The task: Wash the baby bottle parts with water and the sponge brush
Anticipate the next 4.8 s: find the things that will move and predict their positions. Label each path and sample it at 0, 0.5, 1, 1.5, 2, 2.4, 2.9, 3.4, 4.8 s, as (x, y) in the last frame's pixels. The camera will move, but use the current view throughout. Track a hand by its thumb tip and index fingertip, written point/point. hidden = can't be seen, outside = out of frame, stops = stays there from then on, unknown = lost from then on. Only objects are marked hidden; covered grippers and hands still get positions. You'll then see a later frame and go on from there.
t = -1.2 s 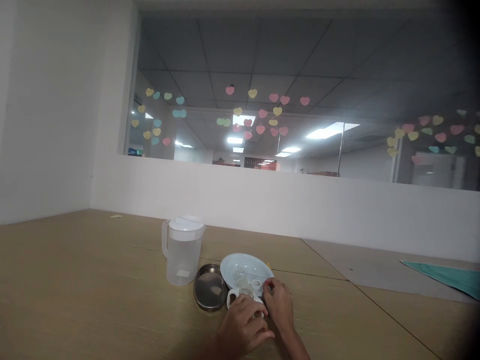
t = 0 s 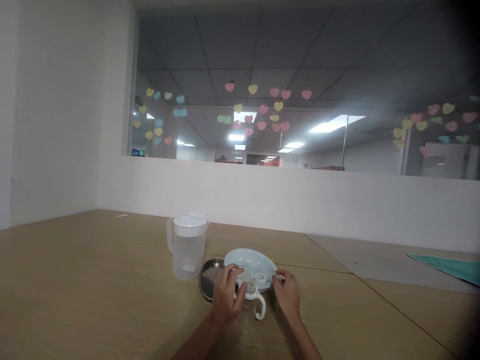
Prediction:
translucent pitcher with white lid: (188, 246) (188, 246) (189, 245) (215, 242) (224, 249) (217, 239) (192, 239) (190, 240) (187, 244)
yellow sponge brush with green handle: hidden hidden hidden hidden hidden hidden hidden (281, 273) (265, 269)
left hand: (242, 284)/(244, 271) (212, 258)/(194, 249) (197, 255)/(173, 249) (211, 259)/(199, 242) (213, 263)/(201, 246) (214, 259)/(194, 241) (201, 252)/(176, 247) (199, 252)/(173, 249) (197, 252)/(171, 250)
right hand: (276, 276)/(275, 272) (274, 277)/(273, 274) (274, 278)/(273, 275) (274, 278)/(273, 276) (274, 278)/(272, 275) (278, 275)/(276, 267) (274, 291)/(275, 279) (282, 290)/(282, 276) (283, 268)/(280, 265)

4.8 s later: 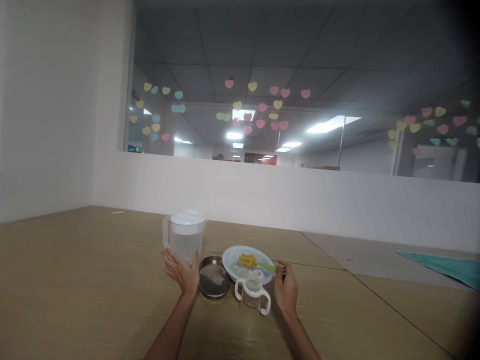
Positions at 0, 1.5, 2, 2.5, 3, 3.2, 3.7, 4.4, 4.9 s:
left hand: (195, 249)/(168, 247) (236, 276)/(244, 278) (239, 277)/(244, 278) (239, 279)/(243, 275) (240, 279)/(242, 276) (240, 279)/(241, 275) (239, 279)/(240, 275) (237, 277)/(237, 276) (231, 267)/(230, 260)
right hand: (280, 264)/(276, 262) (283, 269)/(280, 268) (282, 269)/(280, 268) (283, 269)/(280, 269) (285, 270)/(283, 268) (285, 270)/(284, 268) (290, 271)/(288, 268) (288, 268)/(286, 267) (283, 268)/(282, 266)

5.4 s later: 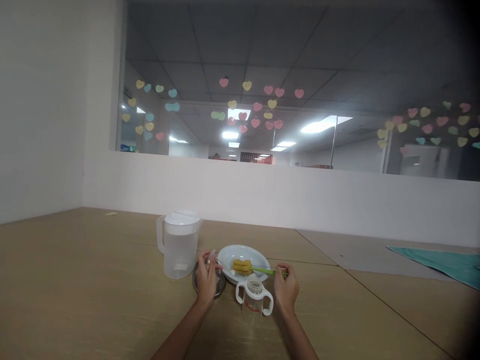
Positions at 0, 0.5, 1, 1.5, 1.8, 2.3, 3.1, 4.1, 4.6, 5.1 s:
yellow sponge brush with green handle: (258, 269) (255, 255) (251, 260) (249, 264) (252, 263) (247, 266) (251, 260) (261, 254) (267, 261) (256, 263)
clear bottle nipple with straw: (215, 259) (212, 258) (212, 259) (213, 258) (212, 257) (211, 256) (214, 256) (215, 255) (207, 260) (209, 270)
left hand: (213, 255)/(211, 252) (208, 254)/(208, 252) (208, 254)/(208, 252) (208, 254)/(208, 252) (208, 254)/(208, 252) (212, 255)/(208, 252) (219, 258)/(211, 251) (217, 259)/(209, 249) (207, 252)/(196, 245) (208, 265)/(202, 248)
right hand: (279, 266)/(279, 266) (276, 260)/(277, 261) (269, 259)/(272, 258) (270, 260)/(271, 259) (273, 260)/(273, 261) (267, 260)/(267, 259) (269, 259)/(270, 260) (279, 260)/(281, 261) (285, 263)/(285, 266) (272, 261)/(271, 263)

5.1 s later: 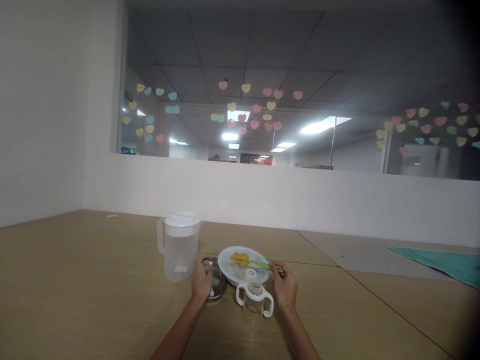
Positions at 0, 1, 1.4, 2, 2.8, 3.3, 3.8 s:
clear dome bottle cap: (234, 268) (228, 267) (224, 264) (216, 265) (223, 266) (216, 261) (199, 269)
left hand: (208, 266)/(202, 250) (229, 276)/(232, 268) (226, 267)/(223, 257) (221, 265)/(219, 254) (228, 272)/(229, 260) (219, 264)/(213, 249) (200, 275)/(206, 255)

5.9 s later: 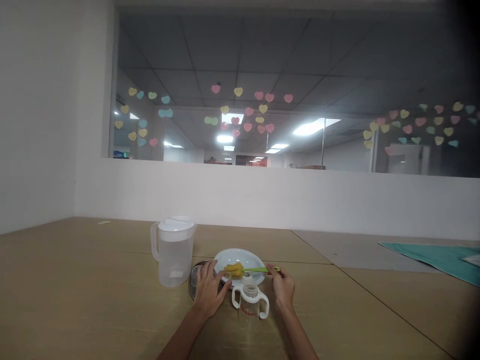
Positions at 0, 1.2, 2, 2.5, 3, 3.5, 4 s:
yellow sponge brush with green handle: (251, 270) (258, 266) (254, 264) (259, 269) (259, 260) (254, 267) (253, 267)
left hand: (227, 279)/(227, 274) (228, 278)/(232, 280) (228, 279)/(231, 279) (228, 279)/(231, 279) (229, 279)/(231, 280) (229, 279)/(231, 279) (236, 273)/(235, 278)

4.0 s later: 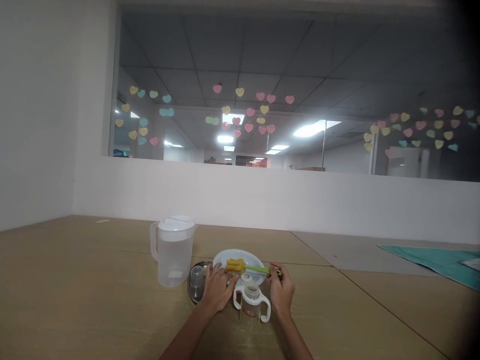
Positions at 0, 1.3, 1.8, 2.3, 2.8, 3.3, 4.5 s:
yellow sponge brush with green handle: (253, 268) hidden (253, 274) (252, 272) (256, 275) (251, 275) (263, 272)
white bottle collar ring: (246, 277) (246, 277) (228, 273) (225, 271) (209, 269) (207, 272) hidden
left hand: (235, 274)/(235, 279) (231, 274)/(232, 266) (222, 275)/(233, 269) (228, 276)/(235, 270) (211, 262)/(212, 263) (209, 269)/(209, 263) (206, 278)/(211, 271)

